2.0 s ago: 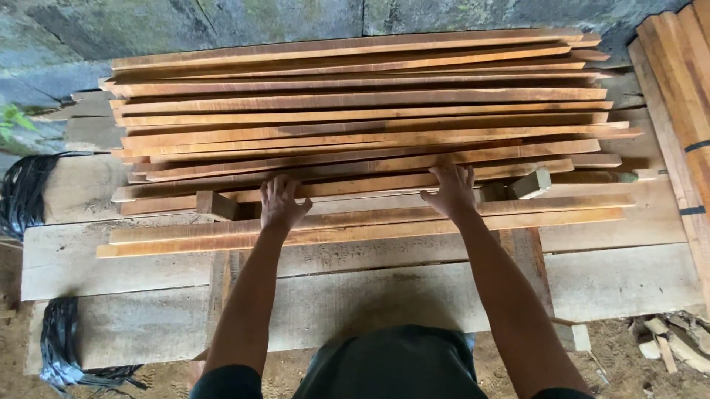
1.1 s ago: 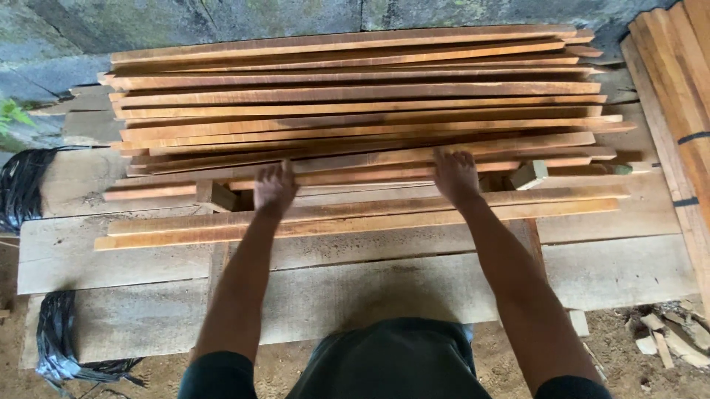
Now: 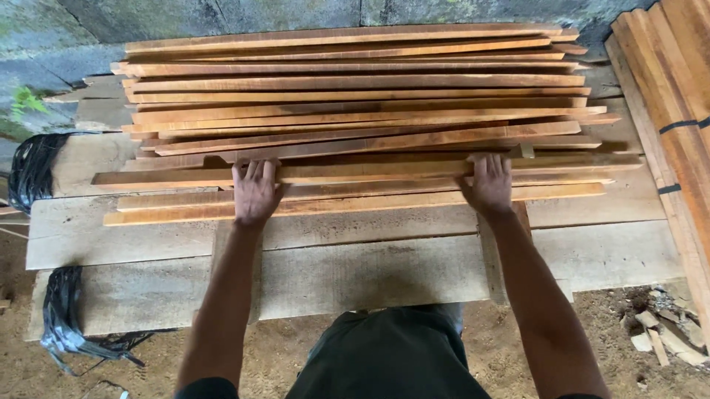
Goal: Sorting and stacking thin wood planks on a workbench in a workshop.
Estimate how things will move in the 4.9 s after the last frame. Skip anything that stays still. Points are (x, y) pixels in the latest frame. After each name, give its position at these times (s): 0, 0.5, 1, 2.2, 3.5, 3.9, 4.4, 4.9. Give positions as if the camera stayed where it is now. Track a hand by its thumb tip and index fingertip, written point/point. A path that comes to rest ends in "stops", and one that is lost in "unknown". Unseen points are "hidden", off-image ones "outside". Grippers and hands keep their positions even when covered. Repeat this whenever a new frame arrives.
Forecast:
reddish-orange wood plank: (366, 172) (364, 199) (364, 205) (363, 205) (362, 202) (362, 200) (366, 206) (356, 207)
left hand: (280, 184)/(277, 164) (298, 217)/(283, 203) (294, 220)/(283, 203) (292, 220)/(283, 203) (336, 217)/(324, 189) (337, 203)/(328, 188) (340, 181)/(329, 196) (329, 181)/(326, 193)
right hand: (459, 172)/(469, 161) (434, 209)/(447, 193) (431, 209)/(451, 190) (435, 207)/(442, 192) (418, 210)/(427, 182) (420, 203)/(429, 179) (389, 178)/(408, 195) (392, 176)/(406, 191)

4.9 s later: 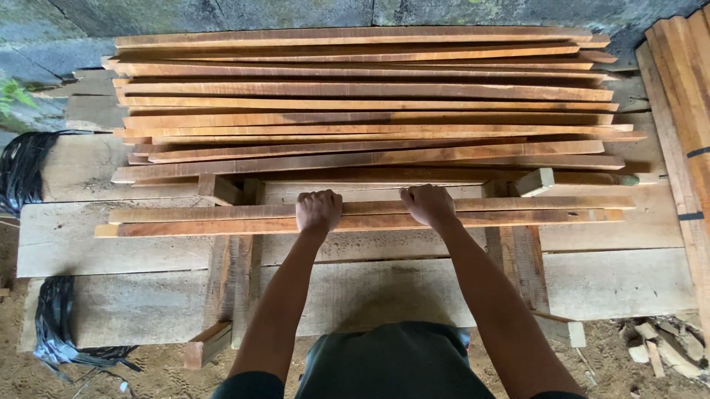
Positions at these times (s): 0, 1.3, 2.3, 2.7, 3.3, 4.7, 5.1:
brown and orange wood plank: (361, 160) (366, 163) (378, 151) (383, 156) (369, 218) (363, 253) (362, 250)
left hand: (335, 197)/(330, 208) (318, 171)/(311, 164) (317, 153)/(306, 142) (291, 159)/(283, 149) (299, 222)/(285, 202) (305, 261)/(296, 243) (303, 255)/(291, 247)
right hand: (402, 196)/(416, 211) (424, 171)/(429, 157) (449, 148)/(456, 146) (451, 165)/(463, 145) (450, 220)/(461, 203) (430, 255)/(435, 240) (432, 249)/(441, 244)

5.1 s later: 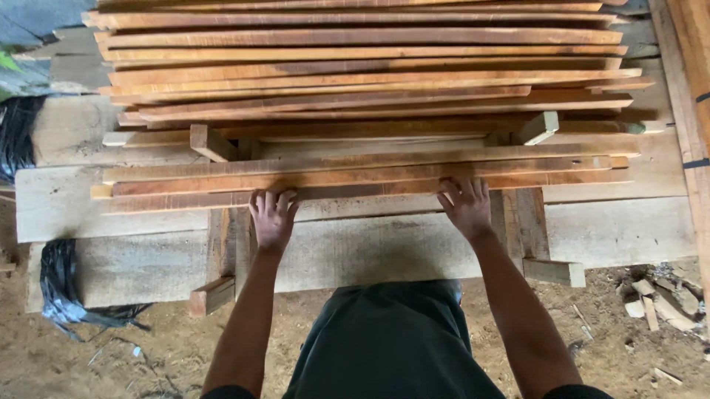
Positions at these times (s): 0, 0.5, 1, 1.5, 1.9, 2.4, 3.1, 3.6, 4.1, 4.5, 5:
light orange wood plank: (368, 79) (368, 79) (368, 79) (368, 79) (368, 79) (368, 79) (368, 79) (364, 84) (370, 82) (366, 80) (365, 106)
left hand: (305, 202)/(293, 193) (322, 207)/(311, 154) (330, 194)/(313, 153) (330, 183)/(311, 148) (321, 168)/(311, 151) (317, 171)/(306, 161) (283, 106)/(278, 95) (294, 97)/(288, 73) (277, 88)/(276, 77) (283, 90)/(263, 64) (273, 117)/(257, 93)
right hand: (433, 192)/(442, 185) (429, 197)/(433, 149) (425, 180)/(435, 145) (426, 177)/(437, 144) (425, 168)/(439, 149) (422, 161)/(437, 153) (437, 97)/(442, 83) (423, 83)/(427, 76) (437, 74)/(449, 49) (452, 89)/(472, 61) (460, 114)/(478, 87)

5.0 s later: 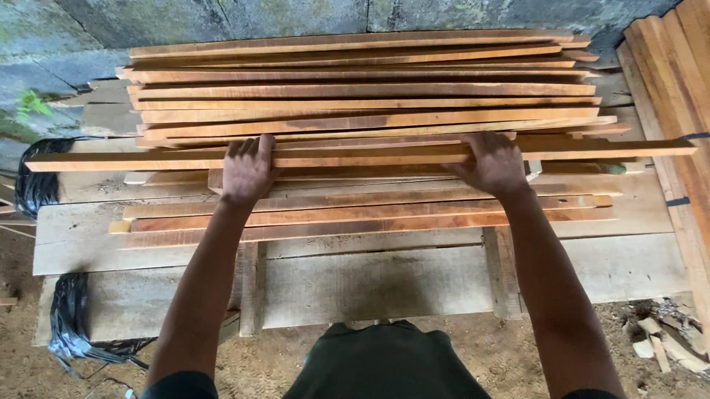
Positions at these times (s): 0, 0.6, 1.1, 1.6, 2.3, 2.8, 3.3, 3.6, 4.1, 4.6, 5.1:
light orange wood plank: (364, 156) (364, 186) (364, 229) (363, 230) (365, 225) (363, 230) (363, 229) stops
left hand: (280, 168)/(266, 148) (283, 196)/(272, 181) (300, 241)/(284, 229) (301, 245)/(291, 229) (330, 235)/(323, 199) (341, 245)/(336, 196) (346, 245)/(337, 194) (345, 245)/(337, 197) (348, 230)/(337, 194) (337, 197)/(325, 203) (329, 189)/(321, 198)
right hand: (450, 165)/(464, 143) (459, 189)/(470, 172) (443, 233)/(451, 216) (437, 234)/(446, 219) (404, 233)/(402, 188) (400, 237)/(395, 191) (391, 238)/(389, 190) (387, 239)/(387, 194) (384, 241)/(387, 193) (385, 207)/(393, 195) (386, 180)/(402, 198)

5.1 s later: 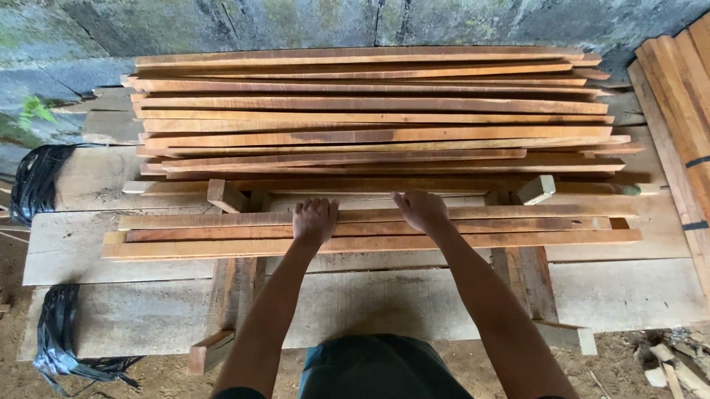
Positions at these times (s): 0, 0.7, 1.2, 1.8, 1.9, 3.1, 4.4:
yellowish wood plank: (372, 117) (372, 117) (372, 117) (372, 117) (372, 117) (363, 104) (367, 107)
brown saw-marked wood plank: (371, 104) (371, 104) (371, 104) (368, 97) (366, 98) (373, 157) (373, 157)
left hand: (336, 203)/(328, 212) (312, 135)/(308, 123) (309, 102)/(304, 79) (322, 101)/(308, 91) (323, 100)/(306, 91) (297, 119)/(291, 109) (284, 110)/(282, 98)
right hand: (394, 196)/(410, 215) (430, 133)/(436, 127) (425, 104)/(434, 83) (420, 100)/(436, 96) (420, 104)/(435, 98) (436, 115)/(446, 104) (459, 116)/(464, 96)

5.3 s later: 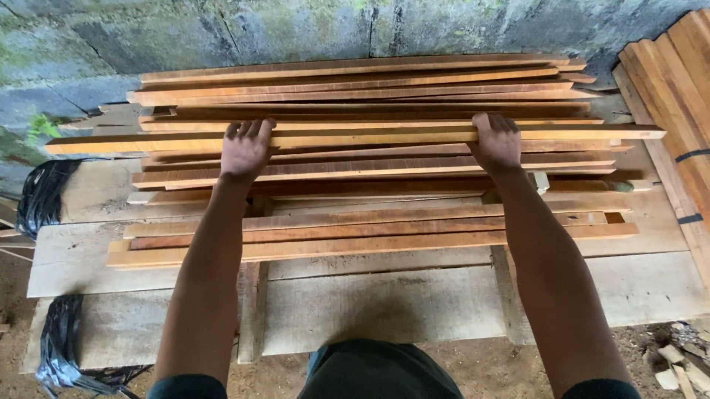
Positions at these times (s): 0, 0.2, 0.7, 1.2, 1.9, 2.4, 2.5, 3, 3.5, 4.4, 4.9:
yellowish wood plank: (361, 137) (359, 148) (368, 210) (367, 216) (361, 219) (366, 220) (368, 218) (371, 218) (361, 219) stops
left hand: (277, 144)/(268, 128) (293, 162)/(268, 140) (287, 226)/(268, 212) (294, 230)/(278, 213) (314, 231)/(294, 216) (347, 234)/(328, 216) (333, 234)/(313, 218) (323, 237)/(303, 221) (336, 205)/(324, 217) (332, 184)/(326, 186) (301, 151)/(301, 137)
right hand: (467, 134)/(475, 124) (453, 155)/(474, 131) (459, 214)/(473, 195) (450, 220)/(462, 201) (416, 227)/(434, 213) (380, 235)/(396, 218) (411, 231)/(427, 212) (438, 228)/(453, 211) (384, 203)/(405, 221) (404, 175)/(411, 178) (427, 143)/(429, 134)

